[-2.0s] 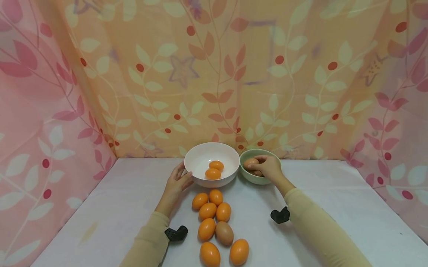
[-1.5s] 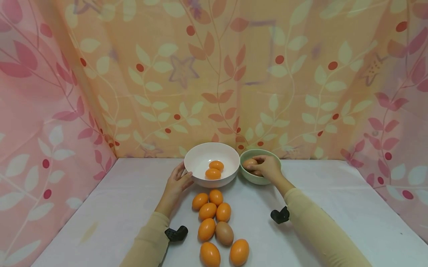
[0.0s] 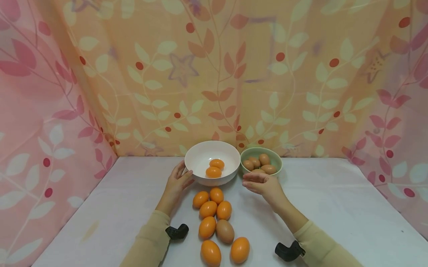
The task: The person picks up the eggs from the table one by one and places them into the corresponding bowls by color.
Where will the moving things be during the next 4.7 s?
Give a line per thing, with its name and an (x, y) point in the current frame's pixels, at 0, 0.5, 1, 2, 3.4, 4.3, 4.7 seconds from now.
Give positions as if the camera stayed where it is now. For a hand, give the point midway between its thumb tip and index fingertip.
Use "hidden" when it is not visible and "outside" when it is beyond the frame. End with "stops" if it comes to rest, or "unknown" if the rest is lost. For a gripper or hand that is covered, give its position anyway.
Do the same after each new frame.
right hand: (244, 181) (235, 189) (229, 195) (224, 207) (225, 210) stops

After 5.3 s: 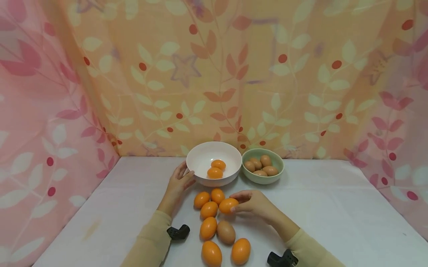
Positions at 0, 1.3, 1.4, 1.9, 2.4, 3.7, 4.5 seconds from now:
orange egg: (229, 205) (217, 162) (215, 161) (211, 160) (211, 162) (210, 169) (208, 166)
right hand: (229, 205) (217, 160) (215, 160) (211, 158) (210, 160) (210, 169) (210, 167)

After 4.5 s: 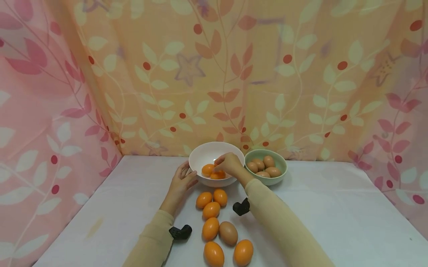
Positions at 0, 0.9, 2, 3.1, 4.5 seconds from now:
right hand: (213, 167) (229, 181) (225, 195) (219, 196) (221, 192)

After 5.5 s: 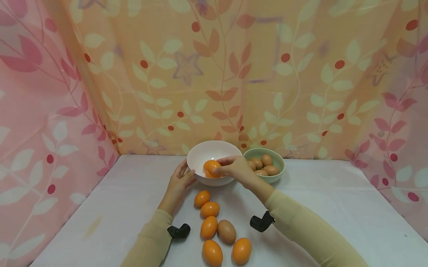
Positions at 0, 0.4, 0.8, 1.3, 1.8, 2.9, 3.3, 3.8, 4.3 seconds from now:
right hand: (213, 167) (210, 162) (208, 159) (206, 160) (205, 161) (205, 171) (204, 170) (211, 164) (216, 183)

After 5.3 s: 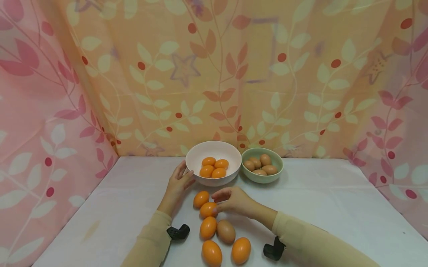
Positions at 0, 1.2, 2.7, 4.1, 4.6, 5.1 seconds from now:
orange egg: (209, 210) (208, 209) (211, 178) (204, 161) stops
right hand: (212, 205) (206, 209) (212, 177) (203, 160) stops

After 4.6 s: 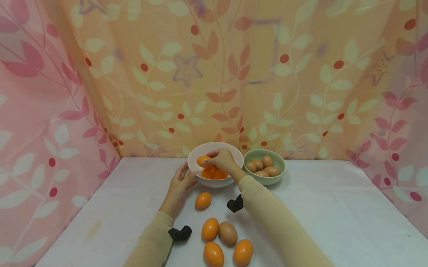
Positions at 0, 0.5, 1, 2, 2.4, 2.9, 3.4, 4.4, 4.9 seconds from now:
orange egg: (205, 161) (205, 162) (204, 164) (204, 171) stops
right hand: (203, 160) (203, 160) (202, 163) (202, 171) (201, 161) (204, 169) (205, 187) (204, 197) (203, 202)

